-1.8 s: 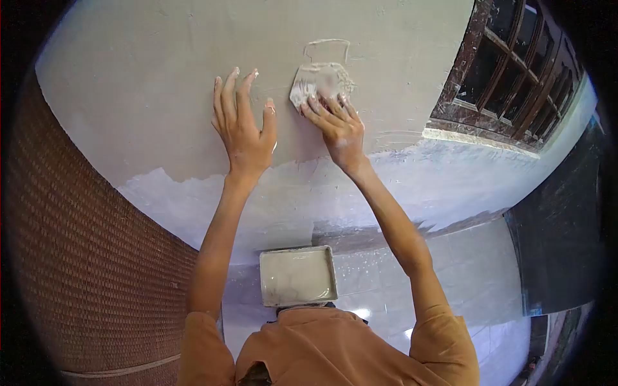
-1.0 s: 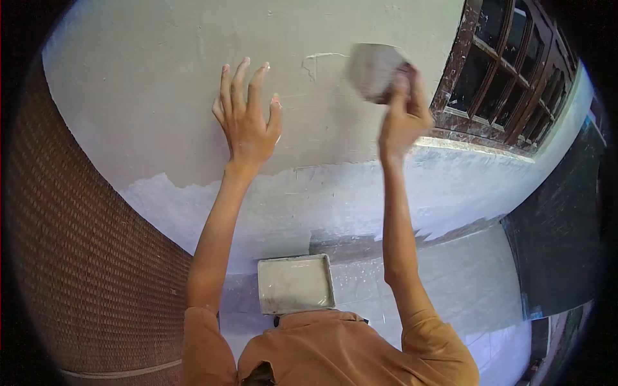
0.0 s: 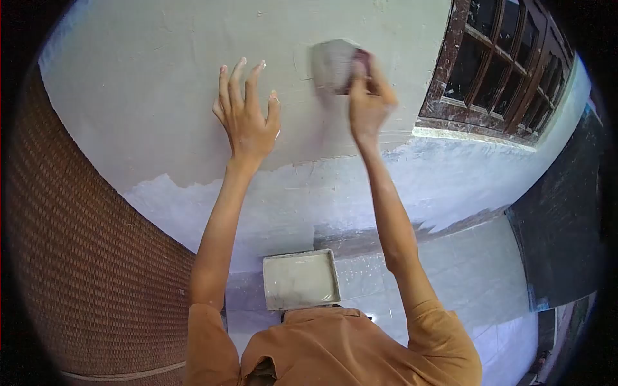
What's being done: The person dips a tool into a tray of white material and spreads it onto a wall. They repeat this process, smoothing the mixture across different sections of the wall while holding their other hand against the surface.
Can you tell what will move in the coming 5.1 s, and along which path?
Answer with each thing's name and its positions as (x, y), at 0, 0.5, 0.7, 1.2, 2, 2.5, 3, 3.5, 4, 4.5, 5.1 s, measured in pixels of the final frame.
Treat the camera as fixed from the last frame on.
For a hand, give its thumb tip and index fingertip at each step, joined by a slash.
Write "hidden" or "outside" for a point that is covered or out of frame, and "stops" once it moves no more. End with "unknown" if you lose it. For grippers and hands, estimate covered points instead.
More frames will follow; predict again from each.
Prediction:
plaster-covered red scraper: (341, 67) (399, 85) (338, 83) (345, 85) (339, 78) (392, 69) (393, 54) (314, 56) (293, 78) (313, 90) (376, 96)
left hand: (272, 97)/(262, 65) (262, 101)/(252, 72) (271, 98)/(260, 68) unknown
right hand: (352, 67)/(361, 54) (415, 86)/(425, 75) (356, 82)/(366, 70) (357, 88)/(366, 75) (356, 81)/(367, 69) (405, 76)/(416, 67) (413, 58)/(420, 48) (335, 54)/(344, 38) (325, 75)/(331, 60) (339, 90)/(348, 72) (391, 98)/(397, 90)

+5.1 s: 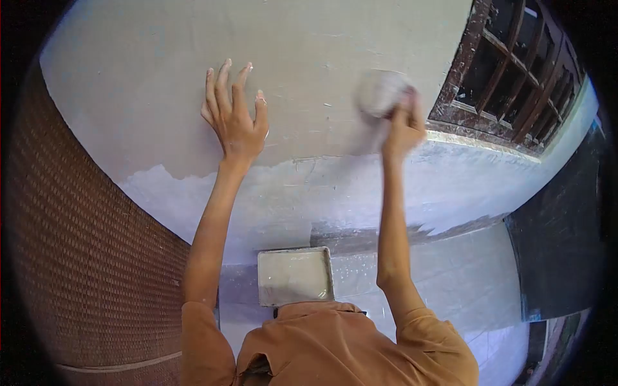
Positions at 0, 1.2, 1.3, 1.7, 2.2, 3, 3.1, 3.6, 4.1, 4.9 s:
plaster-covered red scraper: (385, 95) (367, 64) (305, 55) (385, 53) (400, 64) (359, 85) (416, 95) (314, 238) (284, 296) (280, 297)
right hand: (402, 97)/(407, 89) (387, 73)/(395, 58) (345, 57)/(353, 42) (403, 62)/(410, 52) (416, 74)/(425, 62) (374, 88)/(384, 75) (429, 103)/(440, 96) (323, 238)/(327, 231) (291, 294)/(288, 290) (286, 297)/(279, 294)

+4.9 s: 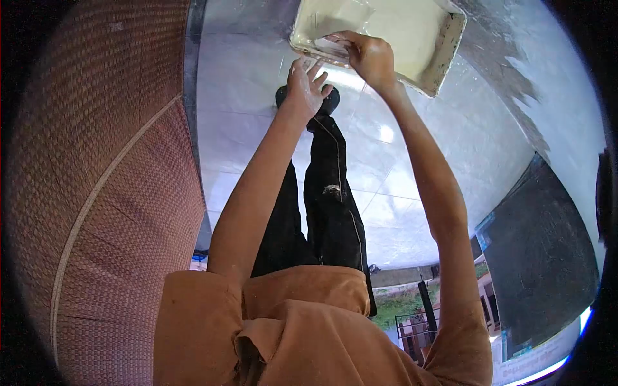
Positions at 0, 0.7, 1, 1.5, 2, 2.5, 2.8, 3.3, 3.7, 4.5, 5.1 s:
plaster-covered red scraper: (334, 41) (510, 20) hidden hidden hidden hidden hidden hidden hidden hidden hidden
left hand: (301, 57)/(305, 61) outside unknown
right hand: (348, 43)/(336, 33) (537, 60)/(523, 17) unknown

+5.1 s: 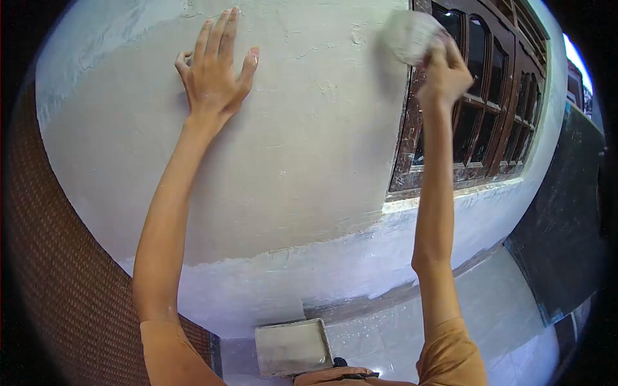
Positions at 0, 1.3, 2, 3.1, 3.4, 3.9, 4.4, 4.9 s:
plaster-covered red scraper: (413, 38) (389, 19) (405, 27) (331, 48) (429, 52) (401, 27) (343, 17) (348, 30)
right hand: (434, 38)/(436, 27) (408, 23)/(413, 14) (420, 28)/(424, 21) (357, 43)/(362, 32) (441, 58)/(447, 49) (418, 31)/(422, 22) (376, 11)/(375, 4) (377, 25)/(383, 15)

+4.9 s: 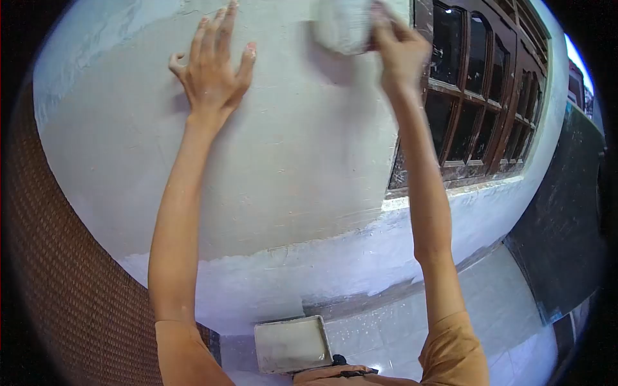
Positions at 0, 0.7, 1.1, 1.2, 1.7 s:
plaster-covered red scraper: (348, 25) (432, 60) (385, 38) (440, 53) (417, 19)
right hand: (377, 21)/(384, 10) (450, 61)/(450, 53) (407, 40)/(412, 31) (456, 55)/(454, 46) (439, 19)/(439, 12)

